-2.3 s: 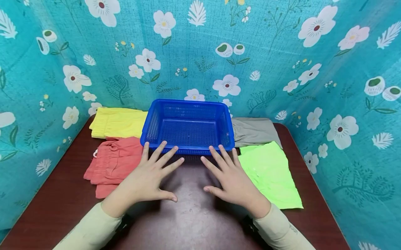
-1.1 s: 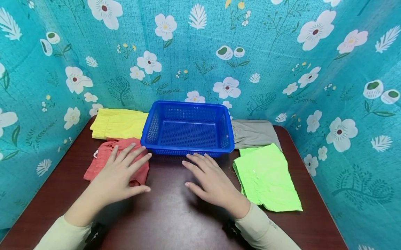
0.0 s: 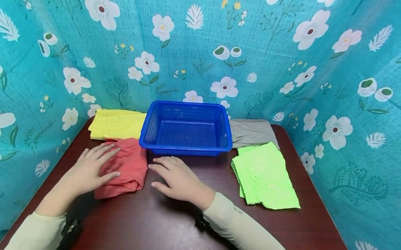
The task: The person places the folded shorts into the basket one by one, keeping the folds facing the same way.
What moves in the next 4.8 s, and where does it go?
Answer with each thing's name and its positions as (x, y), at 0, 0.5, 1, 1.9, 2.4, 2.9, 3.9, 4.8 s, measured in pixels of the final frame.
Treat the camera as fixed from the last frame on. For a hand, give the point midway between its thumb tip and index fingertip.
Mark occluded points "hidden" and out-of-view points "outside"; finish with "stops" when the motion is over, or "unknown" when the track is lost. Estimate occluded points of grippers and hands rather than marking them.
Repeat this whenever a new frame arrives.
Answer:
folded coral red shorts: (120, 167) (120, 167) (120, 167) (120, 167) (120, 167) (120, 168) (124, 176) (133, 182)
left hand: (122, 163) (117, 163) (116, 164) (118, 167) (119, 169) (119, 171) (123, 181) (133, 188)
right hand: (153, 175) (142, 175) (135, 173) (130, 175) (130, 175) (131, 178) (136, 189) (146, 196)

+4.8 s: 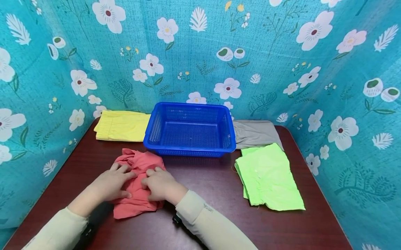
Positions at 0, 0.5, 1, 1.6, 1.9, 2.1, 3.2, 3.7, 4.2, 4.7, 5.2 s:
folded coral red shorts: (138, 182) (143, 184) (149, 186) (158, 187) (162, 187) (165, 187) (180, 185) (188, 185) (193, 185) stops
left hand: (137, 187) (142, 189) (148, 191) (156, 192) (161, 192) (163, 192) (179, 189) (187, 188) (191, 187) (188, 183) (187, 179)
right hand: (150, 196) (156, 199) (161, 200) (170, 202) (174, 202) (176, 202) (191, 201) (198, 200) (203, 200) (203, 200) (205, 194)

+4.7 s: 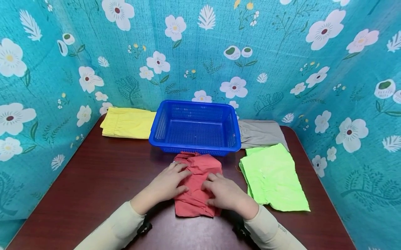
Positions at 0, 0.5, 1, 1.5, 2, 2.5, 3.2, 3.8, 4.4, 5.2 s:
left hand: (193, 181) (192, 178) (189, 169) (181, 167) (182, 170) (184, 173) (186, 171) stops
right hand: (208, 198) (210, 193) (218, 178) (224, 178) (221, 183) (221, 184) (222, 184) (223, 183) (218, 178) (215, 171)

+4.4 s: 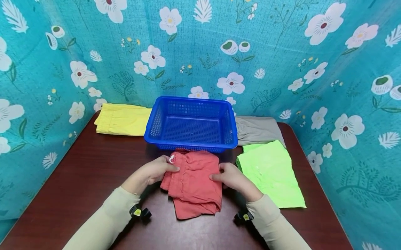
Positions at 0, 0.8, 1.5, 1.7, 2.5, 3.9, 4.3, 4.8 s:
folded coral red shorts: (195, 181) (195, 180) (196, 179) (196, 178) (198, 173) (199, 143) (197, 132) (197, 121)
left hand: (182, 168) (184, 166) (184, 166) (184, 165) (183, 159) (183, 132) (183, 121) (185, 111)
right hand: (214, 176) (212, 169) (215, 168) (216, 167) (219, 158) (222, 131) (221, 120) (219, 110)

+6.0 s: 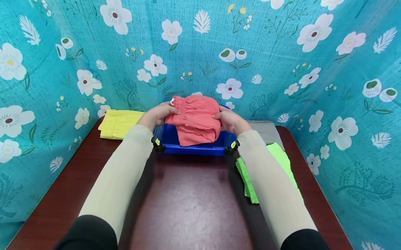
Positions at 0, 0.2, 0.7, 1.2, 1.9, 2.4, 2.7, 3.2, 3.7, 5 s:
folded coral red shorts: (195, 119) (195, 119) (195, 122) (195, 124) (195, 126) (195, 127) (195, 128) (194, 130) (194, 131) (192, 132)
left hand: (184, 109) (184, 109) (185, 113) (184, 116) (184, 119) (184, 120) (183, 121) (184, 123) (184, 126) (179, 132)
right hand: (214, 111) (214, 112) (214, 117) (215, 120) (214, 123) (214, 125) (214, 126) (213, 128) (214, 130) (214, 136)

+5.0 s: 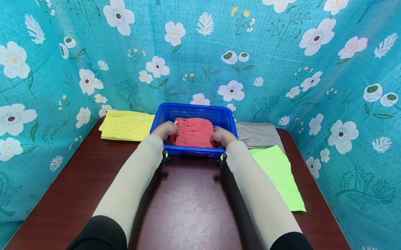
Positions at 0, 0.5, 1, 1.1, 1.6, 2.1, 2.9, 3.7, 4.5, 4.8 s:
left hand: (181, 133) (179, 133) (179, 131) (178, 130) (179, 130) (183, 131) (195, 134) (208, 145) (234, 168) (242, 176)
right hand: (215, 138) (215, 139) (215, 140) (215, 140) (215, 137) (214, 135) (214, 137) (222, 143) (246, 152) (253, 155)

